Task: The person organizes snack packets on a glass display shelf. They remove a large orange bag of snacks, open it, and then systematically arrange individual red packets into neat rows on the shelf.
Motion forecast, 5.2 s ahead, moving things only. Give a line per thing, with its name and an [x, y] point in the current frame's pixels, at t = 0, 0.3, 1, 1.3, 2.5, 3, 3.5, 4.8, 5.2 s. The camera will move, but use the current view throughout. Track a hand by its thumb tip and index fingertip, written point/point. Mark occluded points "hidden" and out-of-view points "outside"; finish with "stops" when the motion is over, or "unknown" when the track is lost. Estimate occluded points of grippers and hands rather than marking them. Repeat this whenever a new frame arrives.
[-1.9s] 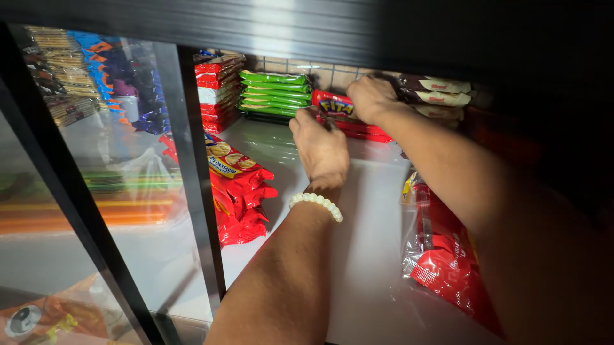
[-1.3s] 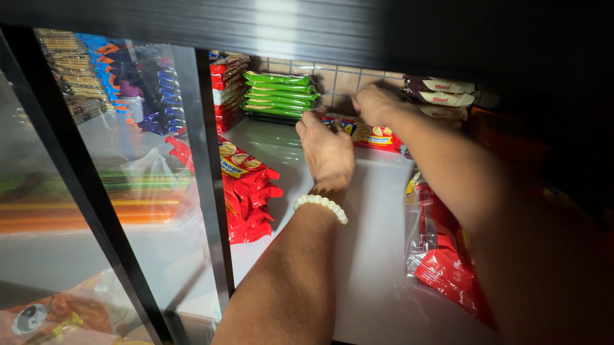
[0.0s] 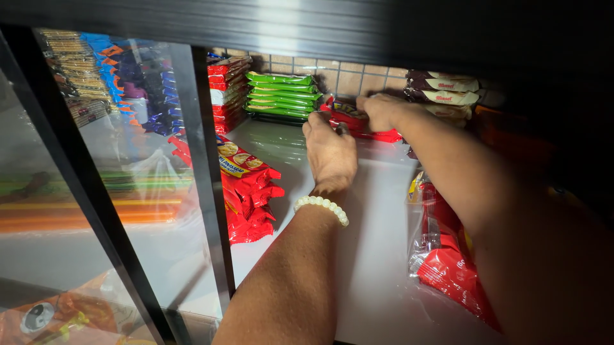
large red Fita bag: [448, 251] [448, 251] [448, 251] [448, 251] [569, 343] [533, 294] [414, 245] stops
small red Fita packet: [357, 117] [354, 113] [353, 112] [332, 129] stops
small red Fita packet: hidden hidden hidden hidden hidden [434, 214] [381, 109] [336, 107] [334, 105]
left hand: [343, 125]/[324, 117] [346, 125]/[323, 116] [349, 126]/[328, 119] [358, 134]/[341, 120] [458, 307]/[448, 291] [383, 135]/[403, 148] [293, 80]/[303, 95] [314, 109]/[306, 117] [313, 109]/[305, 117]
right hand: [375, 125]/[360, 108] [374, 119]/[362, 106] [383, 116]/[368, 103] [391, 122]/[370, 114] [502, 292]/[480, 276] [446, 229]/[428, 160] [404, 123]/[386, 108] [366, 109]/[354, 97] [372, 111]/[353, 101]

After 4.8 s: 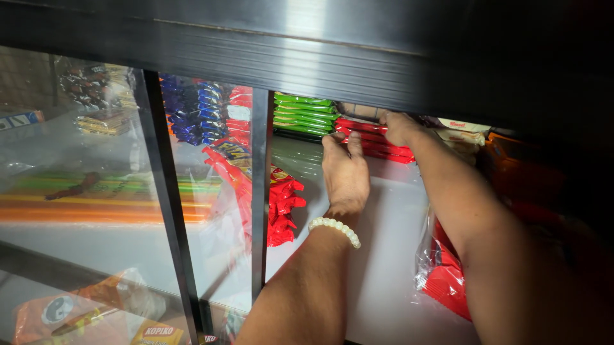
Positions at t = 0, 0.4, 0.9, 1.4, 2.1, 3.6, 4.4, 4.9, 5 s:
large red Fita bag: [446, 264] [446, 264] [446, 264] [567, 329] [564, 336] [437, 259] stops
small red Fita packet: hidden hidden hidden hidden [471, 303] [390, 138] [378, 125] [372, 127] [373, 126]
left hand: [354, 132]/[344, 138] [354, 132]/[343, 137] [381, 154]/[364, 148] [509, 303]/[501, 275] [458, 330]/[436, 307] [340, 142]/[328, 151] [389, 149]/[356, 152] [391, 154]/[361, 156] [392, 153]/[361, 155]
right hand: [393, 131]/[381, 119] [398, 133]/[380, 122] [407, 152]/[384, 144] [502, 286]/[508, 269] [480, 322]/[448, 285] [410, 166]/[403, 128] [402, 87]/[410, 67] [393, 91]/[398, 74] [390, 96]/[395, 79]

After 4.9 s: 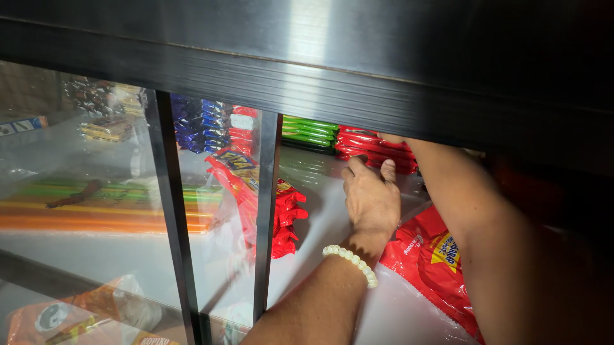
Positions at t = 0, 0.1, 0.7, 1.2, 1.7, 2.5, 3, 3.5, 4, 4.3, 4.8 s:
small red Fita packet: [371, 135] [372, 134] [369, 131] [375, 136] [368, 128] [370, 131] [375, 135] [373, 132] [350, 128] [348, 128] [376, 133]
left hand: [391, 161]/[361, 164] [392, 161]/[361, 163] [395, 161]/[367, 163] [393, 161]/[365, 164] [394, 164]/[367, 168] [397, 172]/[382, 174] [401, 195]/[385, 192] [404, 197]/[385, 194] [401, 200]/[384, 196] [401, 197]/[384, 193] [404, 203]/[391, 198]
right hand: [391, 100]/[396, 84] [388, 105]/[393, 89] [380, 117]/[382, 103] [389, 112]/[389, 101] [377, 136]/[380, 122] [395, 147]/[384, 137] [410, 170]/[407, 158] [402, 158]/[396, 136] [356, 154]/[351, 117] [360, 153]/[349, 117] [406, 180]/[385, 151]

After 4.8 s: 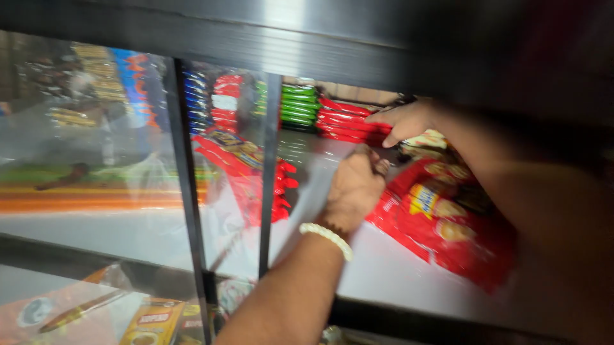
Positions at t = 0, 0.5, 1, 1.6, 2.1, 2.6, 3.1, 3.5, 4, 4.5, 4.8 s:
large red Fita bag: [443, 216] [454, 226] [477, 243] [486, 238] [467, 231] [427, 203] stops
small red Fita packet: hidden hidden [451, 261] [467, 209] [412, 185] [371, 105] [363, 114] [355, 122] [362, 111] hidden hidden
left hand: [386, 162]/[374, 160] [375, 218]/[373, 208] [424, 226]/[436, 210] [451, 207]/[422, 170] [384, 172]/[380, 162] [393, 142]/[386, 130] [401, 138]/[393, 121] [390, 125]/[378, 93] [370, 145]/[356, 105] [371, 161]/[358, 117] [370, 173]/[357, 123]
right hand: [386, 147]/[366, 122] [424, 206]/[416, 206] [441, 203]/[436, 211] [453, 176]/[447, 178] [423, 178]/[420, 171] [417, 147]/[416, 121] [416, 147]/[426, 138] [404, 131]/[394, 105] [385, 90]/[380, 78] [380, 60]/[375, 49] [382, 56]/[377, 44]

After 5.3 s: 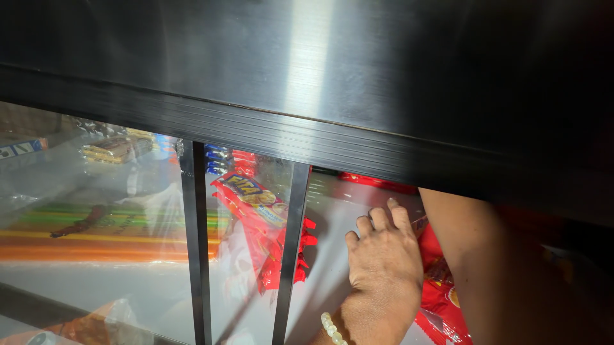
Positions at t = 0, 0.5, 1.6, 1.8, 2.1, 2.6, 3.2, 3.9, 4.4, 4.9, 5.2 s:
large red Fita bag: [441, 286] [441, 286] [499, 306] [505, 314] [522, 329] [458, 303] stops
small red Fita packet: hidden hidden hidden outside outside outside [451, 261] hidden hidden hidden hidden
left hand: [400, 255]/[385, 200] [423, 264]/[412, 229] [437, 281]/[433, 266] [456, 269]/[429, 261] [464, 302]/[431, 278] [413, 232]/[404, 221] [370, 187]/[342, 184] [395, 190]/[368, 182] [399, 189]/[379, 184] [402, 194]/[388, 193] [403, 199]/[387, 198]
right hand: [424, 114]/[417, 101] [401, 159]/[384, 146] [443, 246]/[442, 258] [452, 246]/[452, 256] [463, 269]/[447, 262] [458, 283]/[439, 253] [414, 177]/[408, 171] [392, 122]/[394, 114] [386, 122]/[388, 113] [388, 153]/[388, 142] [391, 148]/[392, 137]

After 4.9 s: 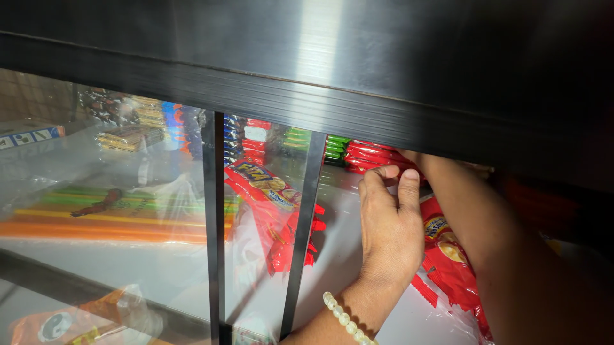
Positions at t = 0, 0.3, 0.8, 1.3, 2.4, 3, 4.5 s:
large red Fita bag: [446, 259] [446, 259] [446, 259] [446, 259] [481, 265] [452, 251] [452, 251]
small red Fita packet: hidden hidden [374, 152] [394, 151] [394, 151] [394, 151] hidden
small red Fita packet: hidden hidden hidden [454, 275] [465, 268] [415, 195] hidden
left hand: [410, 172]/[396, 173] [411, 176]/[395, 177] [401, 183]/[381, 182] [404, 206]/[398, 189] [455, 264]/[447, 243] [380, 176]/[384, 171] [403, 156]/[367, 146]
right hand: [394, 142]/[394, 131] [397, 137]/[398, 126] [391, 155]/[390, 144] [389, 175]/[380, 173] [463, 235]/[444, 232] [431, 227]/[418, 182] [407, 88]/[417, 78]

